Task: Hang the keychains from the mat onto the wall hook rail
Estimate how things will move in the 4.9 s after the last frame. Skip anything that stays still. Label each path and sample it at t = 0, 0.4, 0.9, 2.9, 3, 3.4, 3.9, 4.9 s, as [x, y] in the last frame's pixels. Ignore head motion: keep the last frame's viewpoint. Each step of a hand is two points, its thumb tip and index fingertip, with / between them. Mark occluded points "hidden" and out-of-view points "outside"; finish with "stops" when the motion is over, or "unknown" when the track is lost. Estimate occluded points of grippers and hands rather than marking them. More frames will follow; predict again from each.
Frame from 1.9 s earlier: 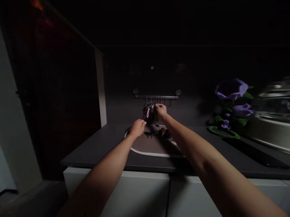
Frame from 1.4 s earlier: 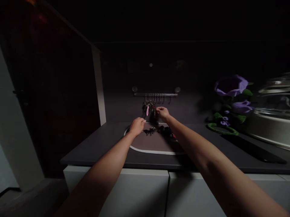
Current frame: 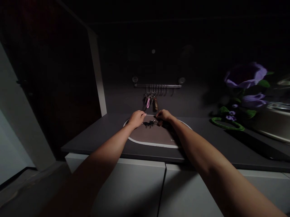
small keychain with brownish keys: [159, 122] [158, 122] [152, 117] [159, 101] stops
left hand: [146, 114]/[146, 117] [146, 114]/[146, 116] [148, 113]/[148, 113] [145, 111]/[146, 113] [145, 112]/[146, 113] [146, 116]/[147, 115] [148, 120]/[149, 121] [147, 117]/[148, 118]
right hand: [157, 118]/[156, 118] [156, 116]/[155, 117] [149, 112]/[149, 112] [159, 94]/[158, 95] [159, 95]/[158, 95] [158, 105]/[157, 105] [156, 121]/[153, 120] [152, 120]/[151, 119]

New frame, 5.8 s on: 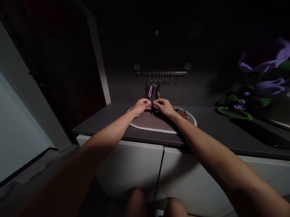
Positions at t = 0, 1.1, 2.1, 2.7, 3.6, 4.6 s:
bunch of black-headed keys: [153, 107] [165, 88] [164, 90] [163, 87] stops
keychain with dark round tag and silver keys: [150, 111] [150, 111] [150, 111] [150, 111] [154, 111] [157, 105]
left hand: [151, 102]/[151, 103] [156, 100]/[156, 104] [154, 101]/[156, 103] [155, 108]/[157, 108] [155, 105]/[155, 107] [155, 98]/[155, 98]
right hand: [154, 103]/[153, 104] [167, 80]/[166, 82] [165, 85]/[163, 85] [162, 107]/[160, 106] [162, 110]/[159, 109] [159, 102]/[159, 99]

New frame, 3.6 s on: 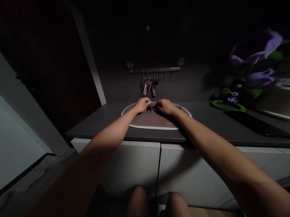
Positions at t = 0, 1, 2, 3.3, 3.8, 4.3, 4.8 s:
keychain with dark round tag and silver keys: [149, 108] [151, 103] [151, 101] hidden [161, 82] [160, 84] [161, 85]
left hand: [151, 102]/[151, 104] [150, 95]/[150, 96] [150, 95]/[150, 95] [156, 98]/[155, 101] [156, 98]/[155, 101] [155, 99]/[155, 101] [156, 102]/[155, 102]
right hand: [158, 106]/[155, 106] [154, 99]/[154, 96] [157, 97]/[155, 96] unknown

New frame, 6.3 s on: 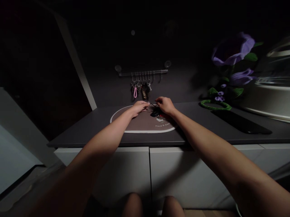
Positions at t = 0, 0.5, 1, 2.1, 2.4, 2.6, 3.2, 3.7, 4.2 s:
keychain with brown leather strap: [150, 107] [146, 101] [146, 99] [154, 100] [157, 101] [156, 100] [157, 89] [153, 85] [153, 86]
left hand: [150, 104]/[149, 105] [144, 94]/[147, 96] [143, 93]/[147, 93] [146, 100]/[146, 100] [151, 108]/[151, 105] [153, 108]/[153, 106] [148, 102]/[150, 103] stops
right hand: [157, 103]/[154, 101] [155, 102]/[153, 100] [151, 103]/[149, 102] [158, 95]/[157, 96] [160, 93]/[159, 95] [159, 92]/[159, 94] [159, 79]/[158, 82] [156, 74]/[154, 76] [155, 76]/[153, 77]

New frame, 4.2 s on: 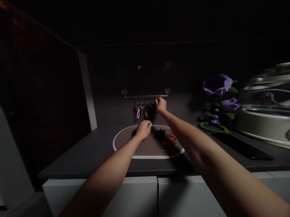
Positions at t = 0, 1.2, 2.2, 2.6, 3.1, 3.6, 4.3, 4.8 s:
keychain with green-buttoned black remote: [161, 134] [161, 134] [161, 134] [161, 135] [159, 132] [154, 125] [153, 121] [154, 122]
left hand: [151, 124]/[153, 125] [152, 125]/[154, 126] [163, 138]/[162, 133] [160, 136]/[160, 135] [153, 127]/[153, 131] [147, 119]/[149, 122] [145, 116]/[148, 117] [145, 117]/[148, 117]

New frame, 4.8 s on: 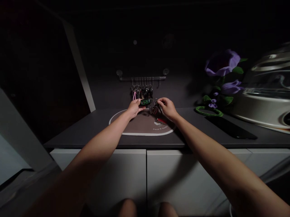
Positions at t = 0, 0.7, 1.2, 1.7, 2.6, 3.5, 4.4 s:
keychain with green-buttoned black remote: [148, 104] [156, 107] [158, 103] [157, 99] [157, 93] [156, 96] [156, 96]
left hand: [140, 99]/[144, 100] [152, 110]/[152, 109] [148, 104]/[149, 105] [145, 102]/[147, 104] [145, 102]/[147, 104] [152, 111]/[153, 109] [156, 119]/[159, 119]
right hand: [158, 101]/[157, 102] [161, 98]/[160, 100] [160, 93]/[160, 96] unknown

